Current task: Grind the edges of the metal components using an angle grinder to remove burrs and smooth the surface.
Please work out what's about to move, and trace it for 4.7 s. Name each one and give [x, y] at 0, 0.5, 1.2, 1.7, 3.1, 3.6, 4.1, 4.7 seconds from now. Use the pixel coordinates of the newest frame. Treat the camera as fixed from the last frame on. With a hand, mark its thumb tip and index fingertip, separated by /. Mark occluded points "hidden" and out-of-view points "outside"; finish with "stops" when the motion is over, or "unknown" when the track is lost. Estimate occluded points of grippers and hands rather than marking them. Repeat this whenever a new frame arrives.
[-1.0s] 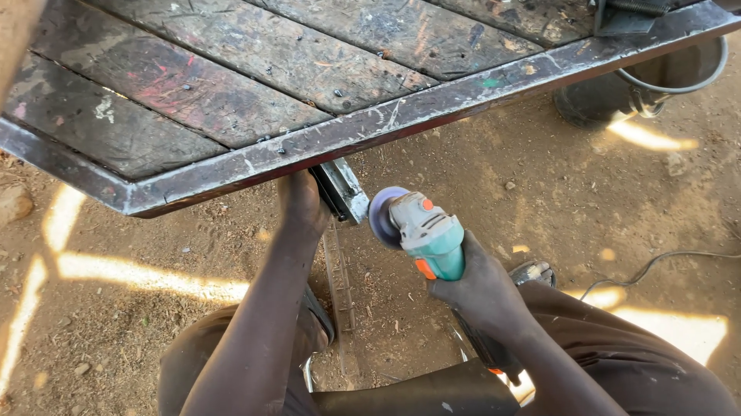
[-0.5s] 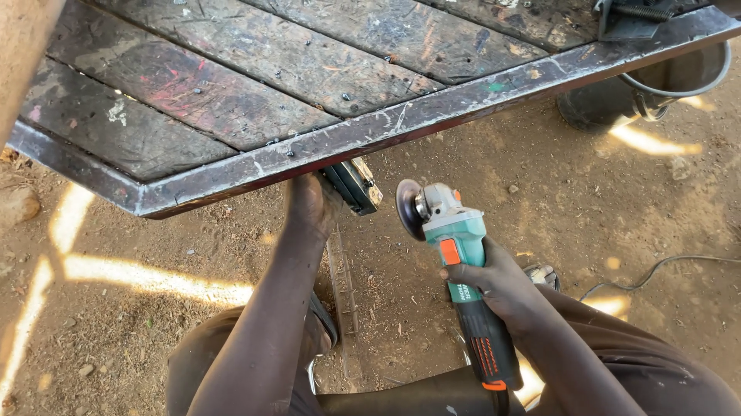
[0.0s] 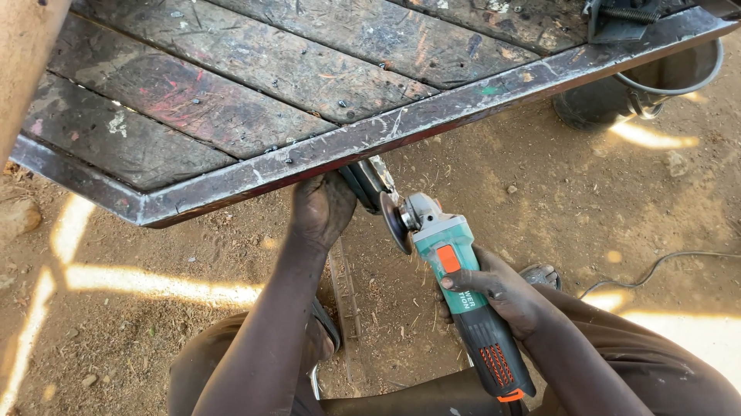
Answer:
teal angle grinder: [456, 283] [456, 286] [453, 286] [452, 283] [471, 263] [485, 238] [473, 234] [463, 237]
dark metal component: [367, 185] [369, 183] [362, 184] [368, 182] [364, 219] [411, 228] [405, 221] [407, 232]
left hand: [320, 168]/[338, 156] [330, 169]/[347, 154] [337, 171]/[348, 148] [340, 168]/[357, 149] [338, 187]/[355, 194] [407, 245]/[401, 245] [404, 238]/[396, 244] [408, 243]/[399, 247]
right hand: [436, 284]/[438, 265] [435, 288]/[434, 264] [433, 286]/[429, 267] [431, 279]/[431, 262] [452, 258]/[453, 236] [463, 254]/[494, 230] [463, 255]/[488, 227] [455, 262]/[476, 230]

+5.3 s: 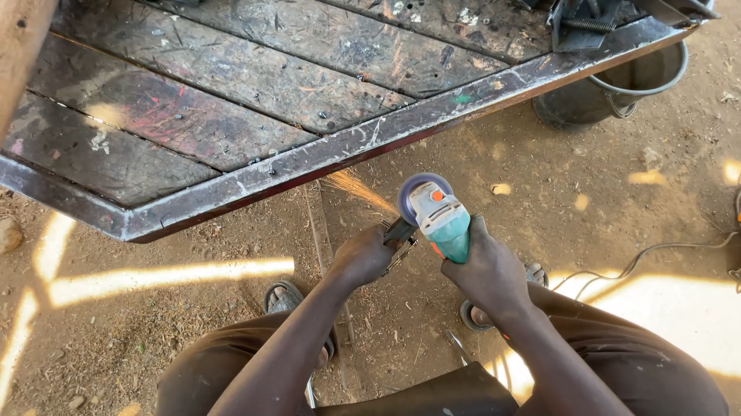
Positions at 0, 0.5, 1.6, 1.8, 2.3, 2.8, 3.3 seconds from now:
teal angle grinder: [452, 240] [468, 234] [432, 263] [432, 264] [434, 261] [430, 262] [442, 257]
dark metal component: [398, 237] [396, 226] [348, 196] stops
left hand: [399, 249]/[391, 254] [397, 240]/[395, 250] [338, 172]/[338, 191] [332, 173]/[332, 191] [338, 174]/[341, 187] [339, 177]/[343, 187] [327, 180]/[331, 188]
right hand: [448, 267]/[465, 235] [451, 252]/[479, 227] [421, 284]/[441, 242] [419, 285]/[439, 243] [422, 282]/[442, 244] [423, 284]/[442, 241] [431, 276]/[453, 241]

